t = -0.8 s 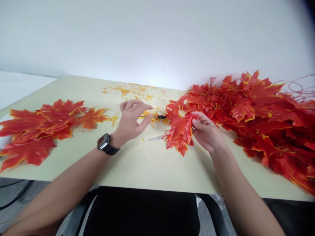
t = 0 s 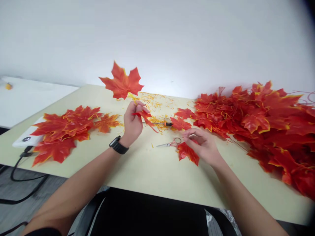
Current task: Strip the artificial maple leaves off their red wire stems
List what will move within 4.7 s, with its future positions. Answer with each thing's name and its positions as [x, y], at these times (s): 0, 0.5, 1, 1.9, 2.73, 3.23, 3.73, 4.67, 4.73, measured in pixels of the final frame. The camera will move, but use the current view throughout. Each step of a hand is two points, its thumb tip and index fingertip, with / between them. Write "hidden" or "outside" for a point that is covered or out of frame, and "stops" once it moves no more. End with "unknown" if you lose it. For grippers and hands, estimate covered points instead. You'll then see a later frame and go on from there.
red maple leaf sprig with yellow stem: [132, 97] [154, 121] [157, 120] [175, 151] [174, 151] [163, 143] [159, 146] [154, 150] [154, 150]
small metal scissors: [170, 144] [171, 144] [173, 144] [196, 123] [200, 123] [202, 122] [194, 129] [180, 140] [180, 140]
left hand: [141, 104]/[145, 108] [159, 119]/[155, 120] [164, 121]/[159, 125] [180, 149]/[174, 150] [172, 131]/[173, 132] [163, 125]/[158, 127] [165, 123]/[161, 127] [167, 127]/[161, 132] [167, 127]/[160, 132]
right hand: [184, 138]/[184, 137] [179, 147]/[179, 148] [177, 149]/[183, 151] [188, 129]/[190, 137] [187, 131]/[188, 136] [197, 129]/[196, 137] unknown

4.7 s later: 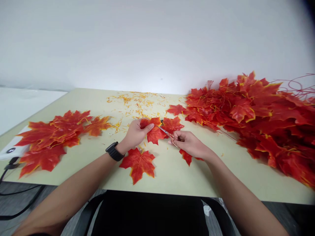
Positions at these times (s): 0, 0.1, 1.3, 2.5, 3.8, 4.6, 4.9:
red maple leaf sprig with yellow stem: [145, 148] [145, 148] [164, 152] [166, 150] [162, 152] [153, 163] [150, 160]
small metal scissors: [169, 136] [169, 136] [169, 139] [170, 142] [182, 121] [168, 137] [169, 133]
left hand: [156, 124]/[151, 130] [156, 124]/[150, 130] [159, 133]/[157, 133] [159, 126]/[157, 131] [159, 128]/[155, 132] stops
right hand: [169, 141]/[180, 144] [169, 141]/[180, 144] [168, 140]/[177, 143] [165, 140]/[173, 144] [179, 126]/[186, 135] [166, 141]/[178, 144] [167, 140]/[179, 143]

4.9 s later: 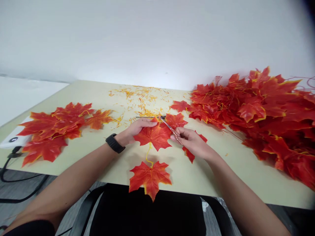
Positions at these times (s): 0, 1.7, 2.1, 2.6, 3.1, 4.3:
red maple leaf sprig with yellow stem: [152, 156] [162, 156] [163, 156] [164, 157] [165, 158] [166, 158]

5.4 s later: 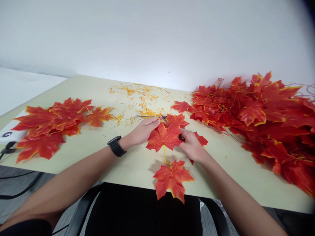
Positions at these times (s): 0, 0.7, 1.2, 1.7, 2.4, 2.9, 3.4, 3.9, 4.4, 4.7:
red maple leaf sprig with yellow stem: [167, 158] [166, 160] [165, 160] [165, 160] [165, 161] [165, 161] [165, 162] [165, 159] [169, 156] [170, 150]
small metal scissors: hidden [171, 132] [170, 132] [170, 132] [170, 132] [169, 132] [169, 133] [175, 124] [180, 123] [185, 120]
left hand: [163, 120]/[161, 128] [159, 123]/[158, 130] [161, 125]/[158, 130] [161, 124]/[156, 131] [161, 125]/[158, 132] [161, 126]/[158, 132] [161, 126]/[157, 132] [161, 122]/[156, 130] [162, 121]/[155, 128] [164, 122]/[154, 127]

